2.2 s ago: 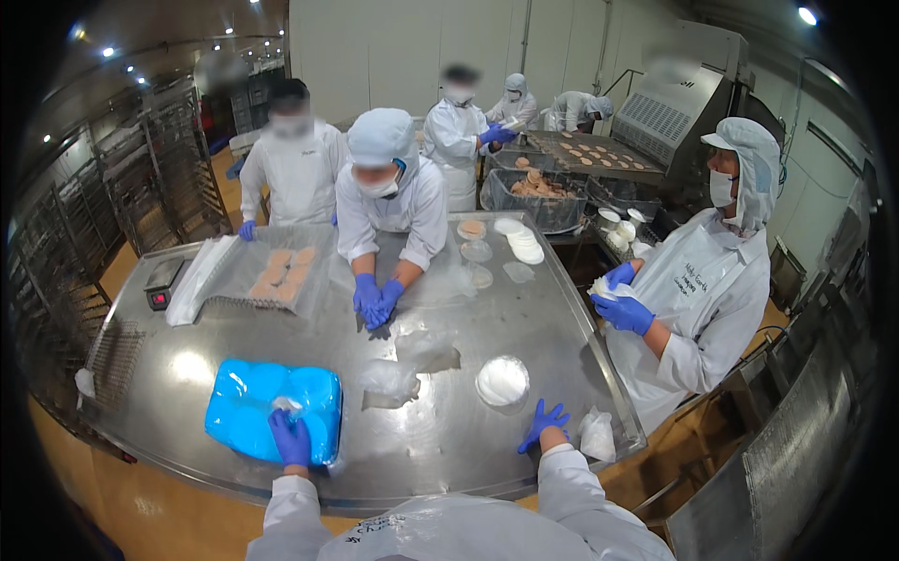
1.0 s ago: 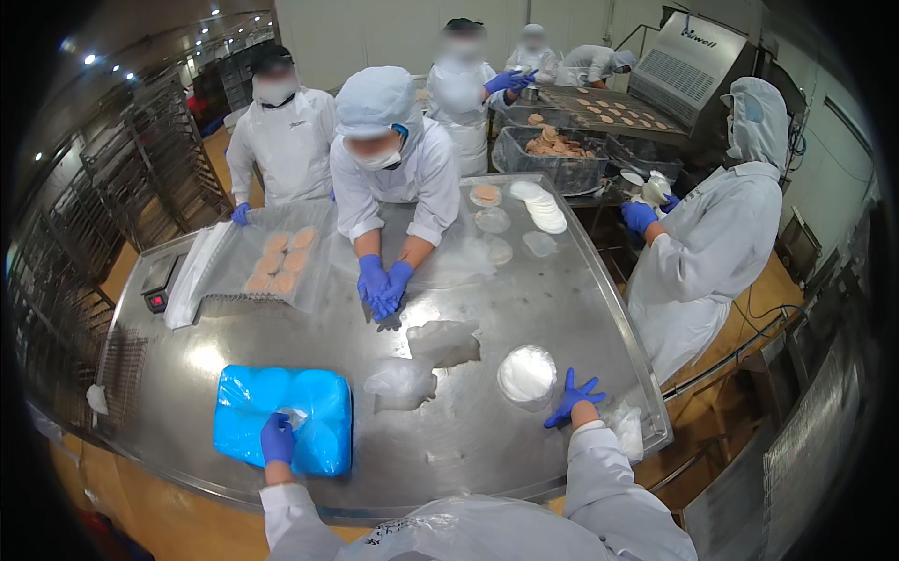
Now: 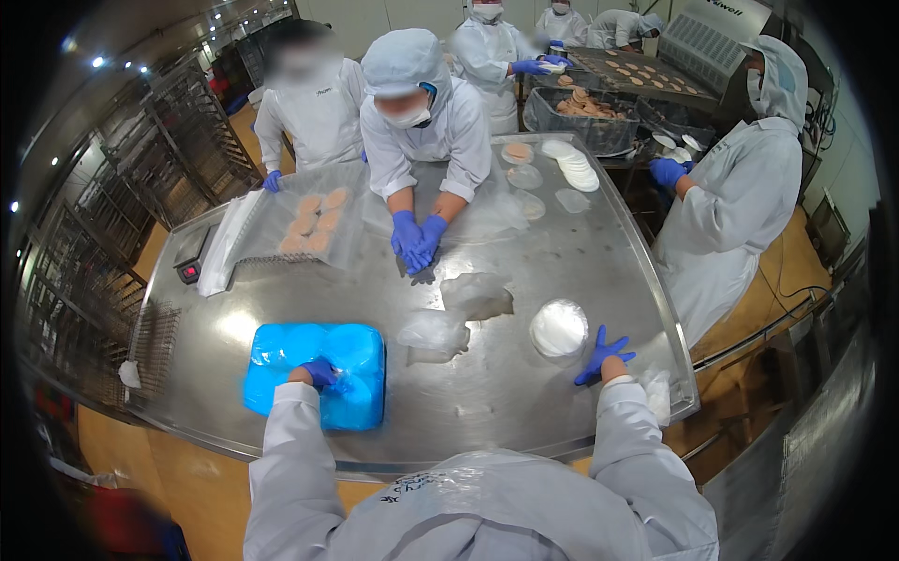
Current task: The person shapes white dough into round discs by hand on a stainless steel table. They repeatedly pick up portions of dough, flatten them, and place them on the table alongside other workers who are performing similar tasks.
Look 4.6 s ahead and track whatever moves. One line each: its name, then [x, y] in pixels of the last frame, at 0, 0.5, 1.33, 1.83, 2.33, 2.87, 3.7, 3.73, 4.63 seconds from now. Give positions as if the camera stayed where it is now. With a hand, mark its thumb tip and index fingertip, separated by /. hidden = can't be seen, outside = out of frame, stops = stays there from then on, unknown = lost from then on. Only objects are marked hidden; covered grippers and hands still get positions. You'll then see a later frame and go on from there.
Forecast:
left hand: [339, 381]/[333, 379] [338, 377]/[329, 382] [345, 398]/[336, 381] [347, 393]/[334, 388] [334, 380]/[335, 376] [345, 380]/[341, 376] [344, 372]/[344, 370] [339, 373]/[339, 371] [344, 364]/[344, 364]
right hand: [578, 381]/[605, 328] [574, 380]/[604, 327] [569, 379]/[602, 326] [575, 381]/[608, 327] [573, 379]/[603, 326] [574, 376]/[604, 325] [536, 222]/[543, 186] [498, 185]/[505, 149] [604, 381]/[620, 339]

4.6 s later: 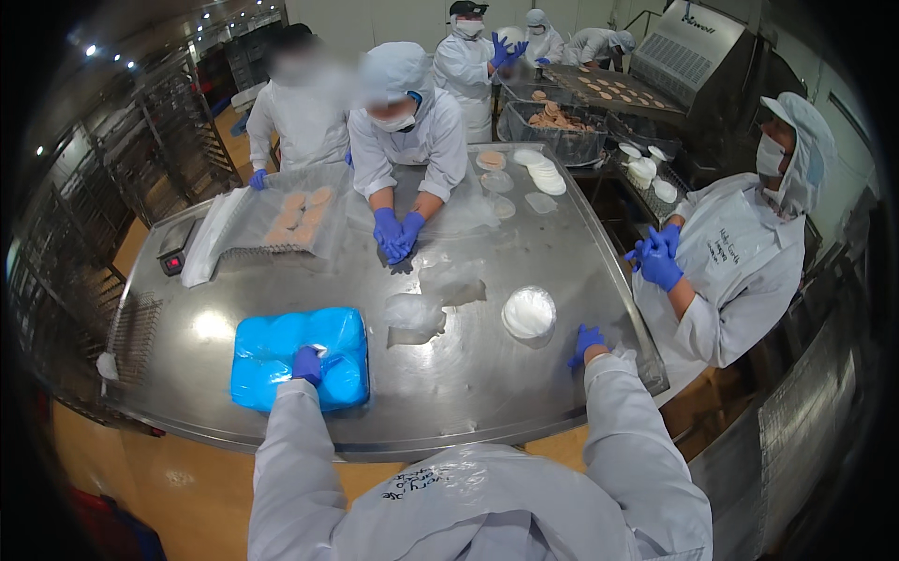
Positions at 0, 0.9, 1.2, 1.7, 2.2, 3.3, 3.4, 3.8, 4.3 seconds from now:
left hand: [324, 352]/[324, 352] [319, 358]/[320, 357] [321, 355]/[321, 355] [321, 354]/[322, 353] [321, 355]/[321, 354] [318, 368]/[318, 364] [311, 355]/[308, 351] [333, 120]/[329, 108] [414, 116]/[400, 64]
right hand: [570, 366]/[584, 327] [560, 375]/[580, 318] [561, 374]/[581, 316] [560, 371]/[581, 316] [560, 374]/[582, 317] [561, 378]/[578, 333] [573, 356]/[581, 328] [348, 123]/[377, 75] [330, 130]/[331, 67]

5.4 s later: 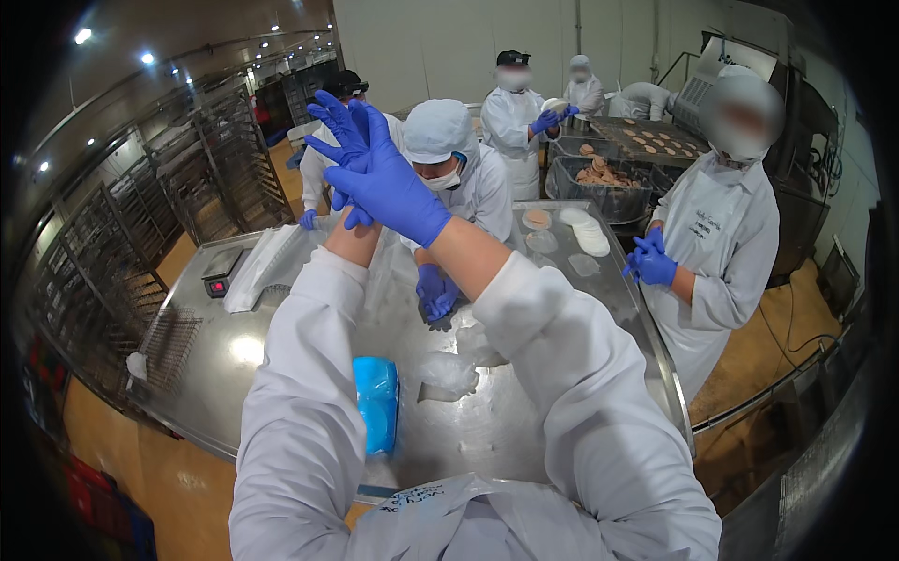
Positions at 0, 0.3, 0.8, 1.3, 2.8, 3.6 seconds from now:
left hand: [424, 121]/[345, 90] [372, 85]/[272, 87] [371, 144]/[292, 130] [348, 184]/[294, 148] [361, 384]/[346, 363] [361, 376]/[347, 363]
right hand: [329, 168]/[359, 99] [365, 145]/[414, 96] [320, 199]/[346, 128] [502, 120]/[490, 112] [479, 402]/[469, 400] [546, 419]/[546, 418]

